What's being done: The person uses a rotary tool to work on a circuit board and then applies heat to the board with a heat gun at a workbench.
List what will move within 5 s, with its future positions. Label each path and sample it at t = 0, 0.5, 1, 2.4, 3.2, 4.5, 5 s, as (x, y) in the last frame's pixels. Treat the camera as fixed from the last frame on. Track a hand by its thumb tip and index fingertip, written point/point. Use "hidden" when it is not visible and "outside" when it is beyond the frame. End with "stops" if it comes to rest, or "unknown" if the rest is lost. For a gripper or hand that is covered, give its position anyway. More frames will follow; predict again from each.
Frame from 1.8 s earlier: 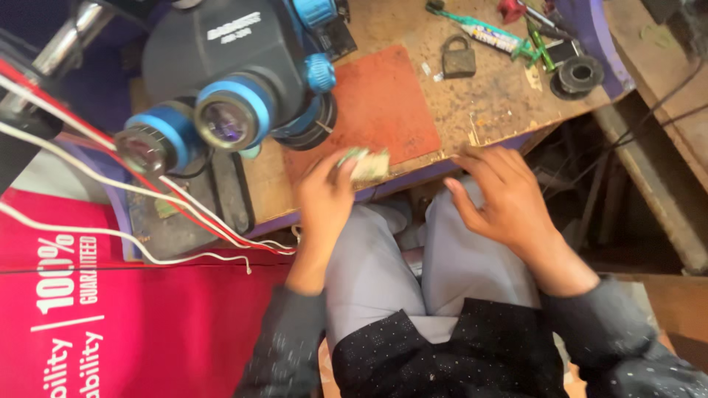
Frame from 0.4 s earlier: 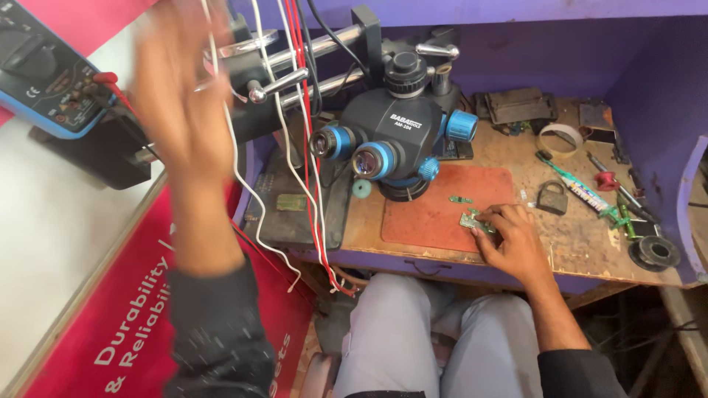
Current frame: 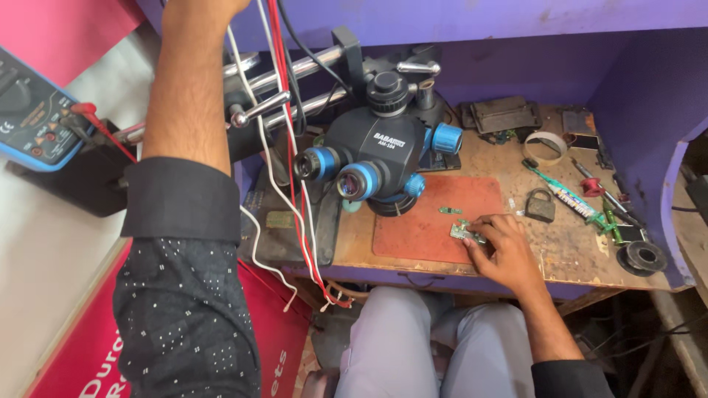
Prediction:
green and silver circuit board: (466, 232) (459, 223) (460, 225) (470, 225) (470, 225) (470, 190) (470, 209)
black corded heat gun: hidden hidden hidden hidden (657, 210) (572, 182) (557, 182)
left hand: (310, 227)/(317, 223) (354, 358)/(359, 353) (358, 358)/(361, 349) (219, 226)/(190, 185) (419, 259)/(416, 258) (469, 204)/(473, 183) (446, 199)/(450, 190)
right hand: (468, 242)/(470, 228) (462, 234)/(464, 219) (463, 235)/(464, 221) (488, 232)/(497, 213) outside/(694, 205) (548, 170)/(557, 177) (525, 173)/(538, 178)

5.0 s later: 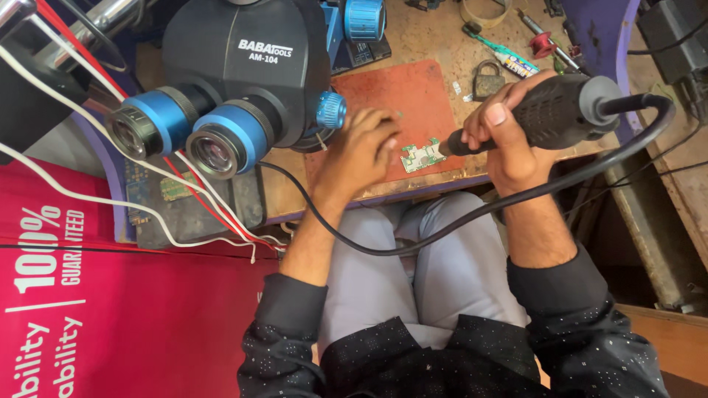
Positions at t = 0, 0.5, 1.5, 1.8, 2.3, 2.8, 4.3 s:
black corded heat gun: (542, 116) (521, 129) (486, 119) (488, 122) (520, 110) (536, 111) (508, 115)
left hand: (392, 143)/(395, 129) (415, 175)/(415, 141) (394, 163)/(398, 152) (392, 162)/(398, 146) (393, 162)/(396, 147) (392, 161)/(396, 143) (389, 158)/(392, 144)
right hand: (495, 108)/(514, 109) (476, 122)/(495, 117) (440, 127)/(457, 112) (442, 125)/(461, 112) (475, 109)/(494, 102) (493, 115)/(511, 109) (462, 118)/(482, 106)

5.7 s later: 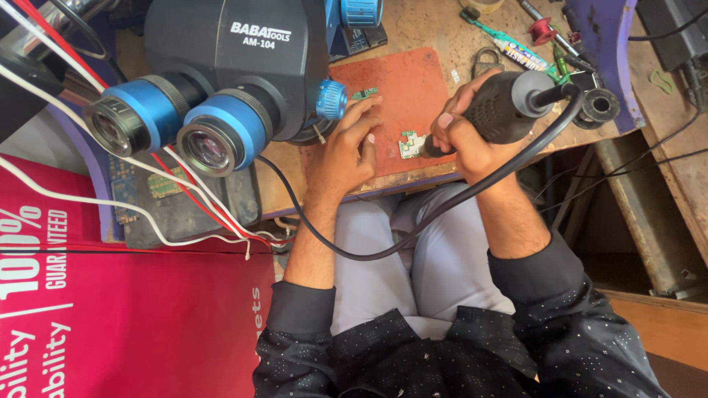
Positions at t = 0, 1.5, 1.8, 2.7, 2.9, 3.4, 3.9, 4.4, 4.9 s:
green and silver circuit board: (416, 145) (416, 145) (416, 145) (416, 145) (416, 145) (422, 145) (432, 158) stops
black corded heat gun: (498, 111) (504, 103) (510, 103) (504, 105) (514, 104) (517, 105) (503, 111) (470, 111) (450, 103)
left hand: (367, 140)/(379, 124) (367, 139)/(380, 124) (369, 140)/(380, 125) (363, 145)/(369, 132) (402, 150)/(396, 124) (407, 162)/(403, 143) (372, 143)/(381, 127) (429, 144)/(430, 82) (452, 152)/(440, 116)
right hand: (448, 114)/(467, 104) (463, 105)/(482, 95) (463, 104)/(482, 94) (463, 106)/(482, 98) (467, 102)/(486, 96) (474, 105)/(494, 99) (454, 116)/(473, 107) (418, 111)/(440, 108) (414, 139)/(445, 92)

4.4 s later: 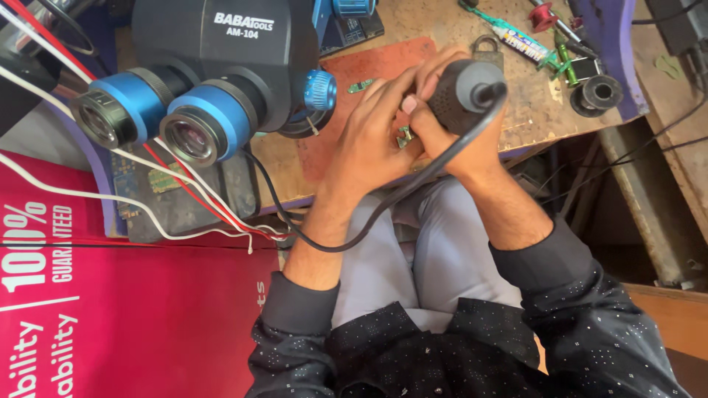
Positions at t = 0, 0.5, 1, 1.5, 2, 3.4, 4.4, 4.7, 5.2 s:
black corded heat gun: (459, 99) (439, 92) (450, 90) (461, 82) (460, 89) (449, 56) (468, 73) (472, 82) (475, 86)
left hand: (421, 135)/(418, 72) (444, 141)/(430, 106) (445, 137)/(439, 94) (439, 134)/(430, 72) (381, 121)/(386, 105) (370, 110)/(379, 106) (404, 160)/(403, 110) (398, 153)/(401, 109) (389, 147)/(398, 99)
right hand: (407, 101)/(429, 98) (404, 129)/(433, 81) (420, 130)/(442, 117) (427, 121)/(447, 99) (425, 115)/(462, 105) (428, 66)/(450, 46) (429, 90)/(452, 91) (430, 96)/(447, 97) (434, 91)/(454, 86)

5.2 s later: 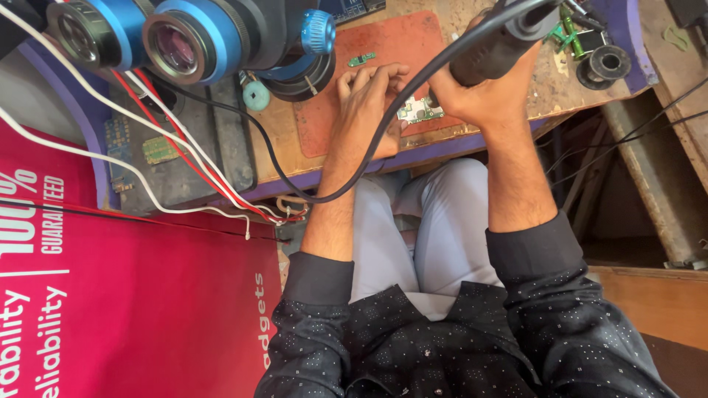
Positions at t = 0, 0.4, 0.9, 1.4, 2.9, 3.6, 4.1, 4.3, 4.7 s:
black corded heat gun: (488, 50) (484, 50) (490, 54) (508, 126) (478, 202) (485, 204) (482, 205) (473, 204) (474, 201)
left hand: (394, 123)/(406, 69) (395, 123)/(406, 68) (396, 125)/(408, 72) (402, 126)/(406, 72) (395, 120)/(403, 73) (398, 117)/(396, 94) (400, 121)/(399, 104) stops
right hand: (444, 57)/(466, 50) (434, 58)/(459, 49) (444, 62)/(462, 58) (450, 93)/(473, 105) (440, 167)/(467, 144) (452, 168)/(483, 157) (445, 173)/(474, 159) (440, 173)/(469, 158) (439, 169)/(466, 154)

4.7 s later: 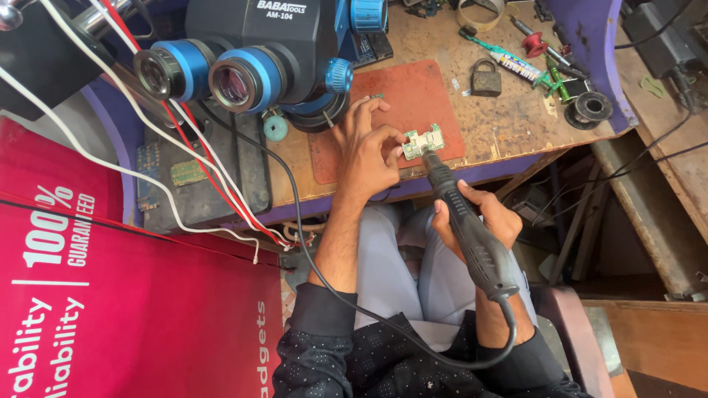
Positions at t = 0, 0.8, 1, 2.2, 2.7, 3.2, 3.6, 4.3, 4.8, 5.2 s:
black corded heat gun: (470, 230) (485, 80) (480, 77) (460, 66) (453, 76) (450, 83) (455, 81) (472, 76) (477, 72) (488, 69)
left hand: (400, 156)/(400, 147) (405, 169)/(397, 145) (399, 166)/(395, 147) (430, 130)/(430, 92) (435, 137)/(436, 97) (368, 118)/(378, 108) (355, 115)/(362, 101) (360, 119)/(355, 87) stops
right hand: (438, 200)/(462, 187) (441, 99)/(457, 103) (438, 94)/(458, 97) (422, 99)/(442, 99) (421, 98)/(438, 93) (415, 91)/(438, 100) (418, 94)/(441, 103) (426, 88)/(445, 96) (435, 79)/(456, 87) (449, 81)/(464, 85)

